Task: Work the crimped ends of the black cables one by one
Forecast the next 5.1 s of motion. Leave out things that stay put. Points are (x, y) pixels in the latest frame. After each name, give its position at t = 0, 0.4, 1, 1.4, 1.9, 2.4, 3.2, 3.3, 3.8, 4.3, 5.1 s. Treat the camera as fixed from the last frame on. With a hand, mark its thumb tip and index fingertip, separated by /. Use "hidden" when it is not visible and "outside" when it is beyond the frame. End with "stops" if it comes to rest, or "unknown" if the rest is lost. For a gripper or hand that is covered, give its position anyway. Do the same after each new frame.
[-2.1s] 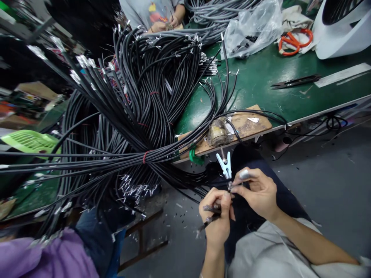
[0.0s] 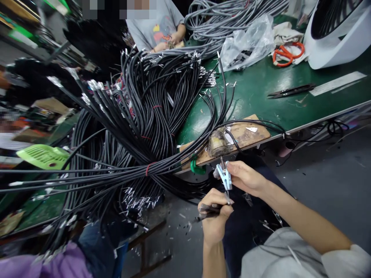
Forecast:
small dark hand snips: (247, 197) (247, 195) (246, 193) (246, 205) (245, 201) (245, 199) (245, 196) (245, 194) (244, 192) (249, 200) (251, 198)
left hand: (231, 204)/(232, 206) (228, 194)/(231, 197) (239, 205)/(236, 209) (235, 208)/(236, 212) (227, 206)/(232, 221) (240, 207)/(236, 218) (232, 202)/(226, 208) (233, 197)/(226, 203) (229, 203)/(232, 206) (237, 209)/(237, 212) (235, 203)/(238, 208)
right hand: (226, 164)/(221, 179) (229, 163)/(219, 176) (231, 203)/(233, 201) (236, 198)/(239, 211) (234, 204)/(229, 202) (239, 198)/(239, 205) (222, 165)/(226, 178) (223, 165)/(223, 178) (238, 169)/(235, 179) (233, 200)/(238, 208) (239, 189)/(239, 194)

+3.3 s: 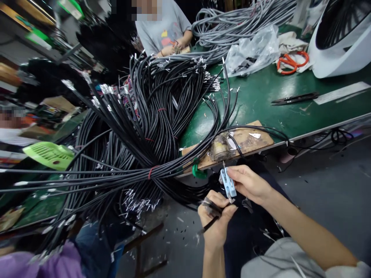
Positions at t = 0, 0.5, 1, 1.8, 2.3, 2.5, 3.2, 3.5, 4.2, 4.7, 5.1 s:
left hand: (234, 205)/(227, 210) (230, 211)/(233, 213) (238, 216)/(237, 220) (235, 211)/(238, 215) (239, 210)/(237, 216) (235, 208)/(237, 213) (237, 209)/(241, 224) (238, 211)/(236, 225) (233, 208)/(231, 220) (235, 209)/(233, 220) (231, 208)/(233, 218)
right hand: (225, 171)/(224, 184) (240, 175)/(236, 186) (234, 207)/(239, 216) (240, 197)/(240, 202) (239, 200)/(240, 209) (239, 198)/(239, 205) (240, 202)/(237, 194) (235, 202)/(240, 206) (239, 198)/(238, 204) (238, 198)/(236, 204) (241, 199)/(239, 203)

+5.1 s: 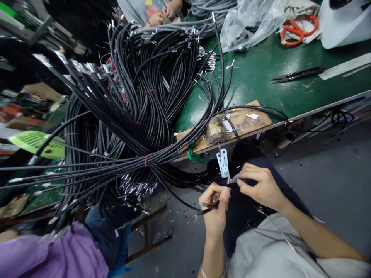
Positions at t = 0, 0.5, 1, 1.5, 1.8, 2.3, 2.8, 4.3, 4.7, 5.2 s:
small dark hand snips: (248, 182) (246, 183) (244, 184) (243, 182) (245, 178) (243, 190) hidden (242, 184) stops
left hand: (227, 188)/(229, 197) (232, 198)/(233, 203) (224, 190)/(221, 191) (223, 188)/(229, 190) (231, 189)/(236, 195) (230, 192)/(232, 194) (227, 191)/(232, 210) (234, 194)/(228, 200) (227, 183)/(223, 186) (224, 192)/(229, 192)
right hand: (237, 179)/(235, 184) (233, 191)/(239, 205) (221, 152)/(221, 166) (235, 153)/(227, 162) (231, 185)/(232, 183) (231, 182)/(232, 193) (234, 185)/(228, 187) (228, 164)/(233, 174) (223, 151)/(218, 164) (239, 155)/(230, 162)

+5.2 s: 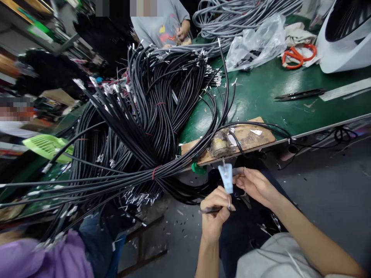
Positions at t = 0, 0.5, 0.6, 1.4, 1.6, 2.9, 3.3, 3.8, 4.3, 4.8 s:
black cable bundle with red tie: (154, 173) (154, 174) (155, 173) (158, 178) stops
small dark hand snips: (246, 198) (249, 213) (250, 215) hidden hidden hidden (243, 199) (249, 204) stops
left hand: (228, 209)/(232, 209) (229, 217)/(231, 220) (231, 216)/(233, 221) (228, 212)/(232, 234) (235, 217)/(239, 226) (229, 198)/(230, 200) (230, 213)/(232, 210) (235, 207)/(236, 210) (229, 207)/(235, 223) (234, 210)/(232, 222)
right hand: (242, 171)/(233, 177) (229, 213)/(235, 220) (231, 208)/(239, 222) (232, 209)/(232, 209) (235, 204)/(237, 208) (229, 167)/(219, 180) (240, 173)/(236, 179) (235, 198)/(237, 209) (235, 198)/(232, 207) (234, 202)/(238, 208)

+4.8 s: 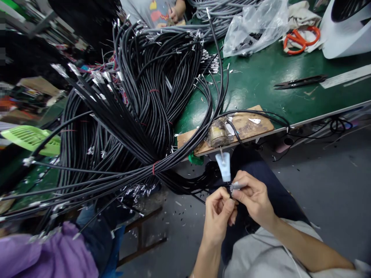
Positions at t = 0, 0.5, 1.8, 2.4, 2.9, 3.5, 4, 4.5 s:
black cable bundle with red tie: (154, 169) (154, 170) (154, 168) (154, 170) (155, 168) (154, 168) (152, 169) (169, 162)
small dark hand snips: (244, 191) (242, 191) (249, 188) (244, 191) hidden hidden hidden (208, 169)
left hand: (231, 198)/(229, 209) (230, 198)/(230, 200) (226, 186)/(225, 189) (223, 201)/(225, 199) (222, 203)/(227, 209) (227, 192)/(234, 193) (229, 193)/(237, 193) (177, 184)/(170, 184)
right hand: (232, 190)/(235, 195) (231, 172)/(236, 178) (226, 152)/(217, 170) (227, 197)/(228, 196) (232, 155)/(228, 174) (224, 155)/(219, 169) (233, 153)/(225, 171) (204, 176)/(197, 170)

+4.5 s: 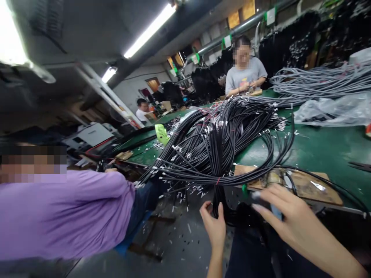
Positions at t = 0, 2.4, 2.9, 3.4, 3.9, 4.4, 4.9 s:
black cable bundle with red tie: (219, 182) (235, 218) (226, 184) (241, 168) (233, 163) (234, 165) (232, 170)
black cable bundle with red tie: hidden hidden hidden hidden (249, 145) (267, 169) (226, 184)
small dark hand snips: (264, 204) hidden hidden outside (300, 179) hidden hidden
left hand: (219, 204)/(212, 201) (254, 211)/(249, 206) (203, 176)/(207, 170) (245, 174)/(247, 162) (259, 146)/(251, 143) (302, 179)/(290, 164) outside

